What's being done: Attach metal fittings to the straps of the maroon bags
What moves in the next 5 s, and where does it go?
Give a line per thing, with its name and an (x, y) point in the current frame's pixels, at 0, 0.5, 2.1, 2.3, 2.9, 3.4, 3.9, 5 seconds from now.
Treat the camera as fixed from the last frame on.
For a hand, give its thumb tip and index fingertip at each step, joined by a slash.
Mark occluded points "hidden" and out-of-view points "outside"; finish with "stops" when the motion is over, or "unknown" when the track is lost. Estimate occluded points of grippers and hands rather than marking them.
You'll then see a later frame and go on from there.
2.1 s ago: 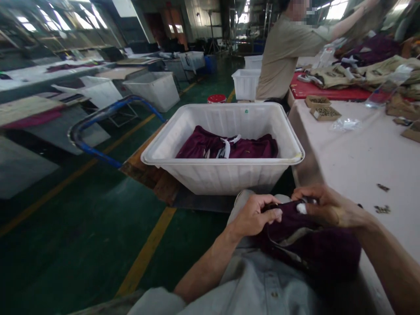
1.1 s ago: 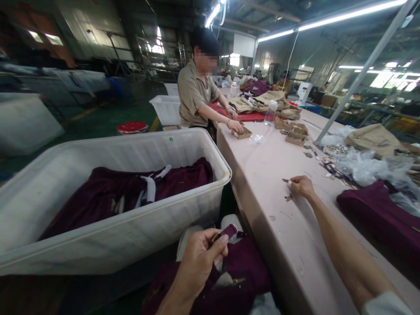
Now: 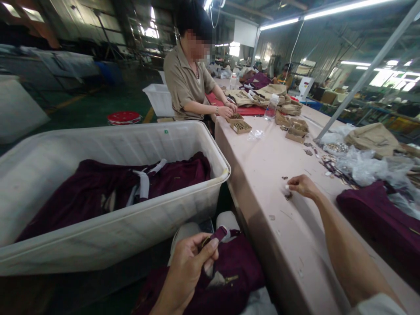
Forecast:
maroon bag with white-wrapped strap: (213, 277) (214, 273) (206, 293) (205, 309) outside outside outside outside
small metal fitting: hidden hidden hidden (293, 184) (215, 251) (221, 249) (226, 252) hidden
left hand: (220, 237)/(217, 252) (223, 235)/(220, 252) (217, 246)/(216, 260) (213, 258)/(216, 261) (219, 266)/(222, 266) (224, 265)/(226, 263) (224, 275)/(230, 269) (219, 281)/(221, 276)
right hand: (288, 185)/(291, 186) (290, 196)/(286, 196) (294, 186)/(292, 185) (292, 185)/(292, 184) (228, 258)/(221, 255) (233, 257)/(228, 254) (231, 260)/(234, 253) (229, 268)/(225, 268)

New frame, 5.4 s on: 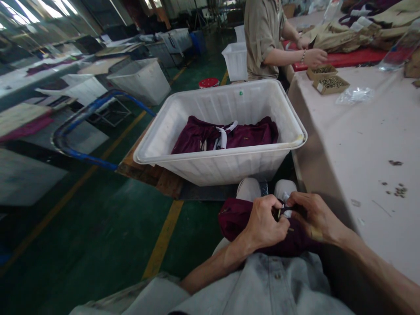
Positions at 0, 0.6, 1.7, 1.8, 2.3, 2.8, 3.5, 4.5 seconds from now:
maroon bag with white-wrapped strap: (270, 229) (270, 226) (263, 222) (261, 222) (259, 222) (261, 220) (260, 221) (267, 223)
left hand: (282, 219)/(283, 217) (286, 216)/(284, 212) (277, 215)/(278, 211) (277, 214)/(277, 210) (276, 213)/(277, 209) (278, 214)/(282, 213) (279, 214)/(280, 209) (290, 207)/(292, 205)
right hand: (293, 213)/(292, 211) (294, 210)/(292, 208) (292, 212)/(285, 210) (291, 212)/(284, 210) (288, 214)/(284, 211) (290, 212)/(290, 211) (290, 214)/(285, 213) (296, 205)/(291, 198)

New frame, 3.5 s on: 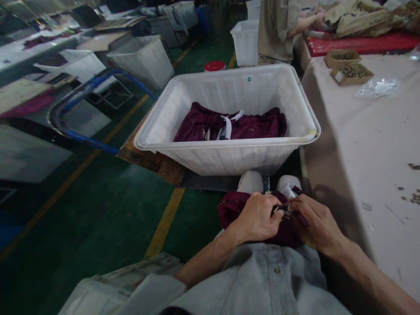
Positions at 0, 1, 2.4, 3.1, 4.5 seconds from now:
maroon bag with white-wrapped strap: (264, 219) (273, 223) (267, 216) (268, 208) (268, 226)
small metal rivet cap: hidden hidden hidden (416, 188) (305, 203)
left hand: (284, 213)/(285, 208) (299, 208)/(301, 206) (295, 195)/(293, 197) (297, 193)/(296, 195) (298, 217)/(302, 217)
right hand: (296, 214)/(291, 213) (307, 207)/(300, 198) outside (416, 196)/(419, 202) (314, 216)/(308, 212)

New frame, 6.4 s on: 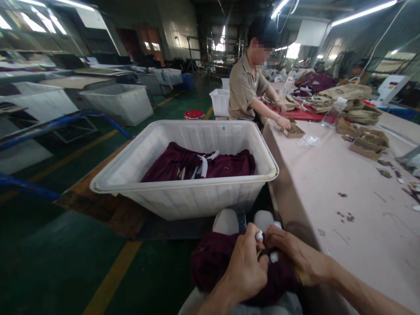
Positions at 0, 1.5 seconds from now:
left hand: (262, 259)/(263, 245) (247, 240)/(246, 244)
right hand: (283, 264)/(272, 257) (282, 248)/(286, 237)

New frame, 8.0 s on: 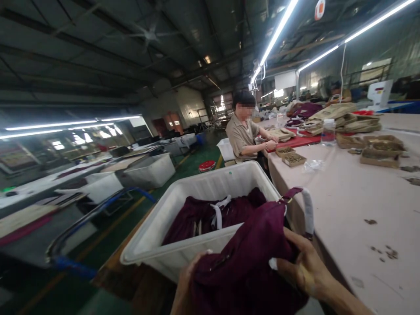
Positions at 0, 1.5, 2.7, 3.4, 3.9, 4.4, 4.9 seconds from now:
maroon bag with white-wrapped strap: (253, 267) outside (249, 282) (237, 286) (241, 289) (253, 313) (256, 312)
small metal fitting: hidden hidden hidden hidden hidden (368, 223) (289, 275)
right hand: (278, 263)/(270, 231) (315, 294)/outside (367, 213)/(378, 218) (370, 215)/(381, 221) (373, 216)/(384, 221) (365, 223)/(365, 224) (299, 281)/(292, 280)

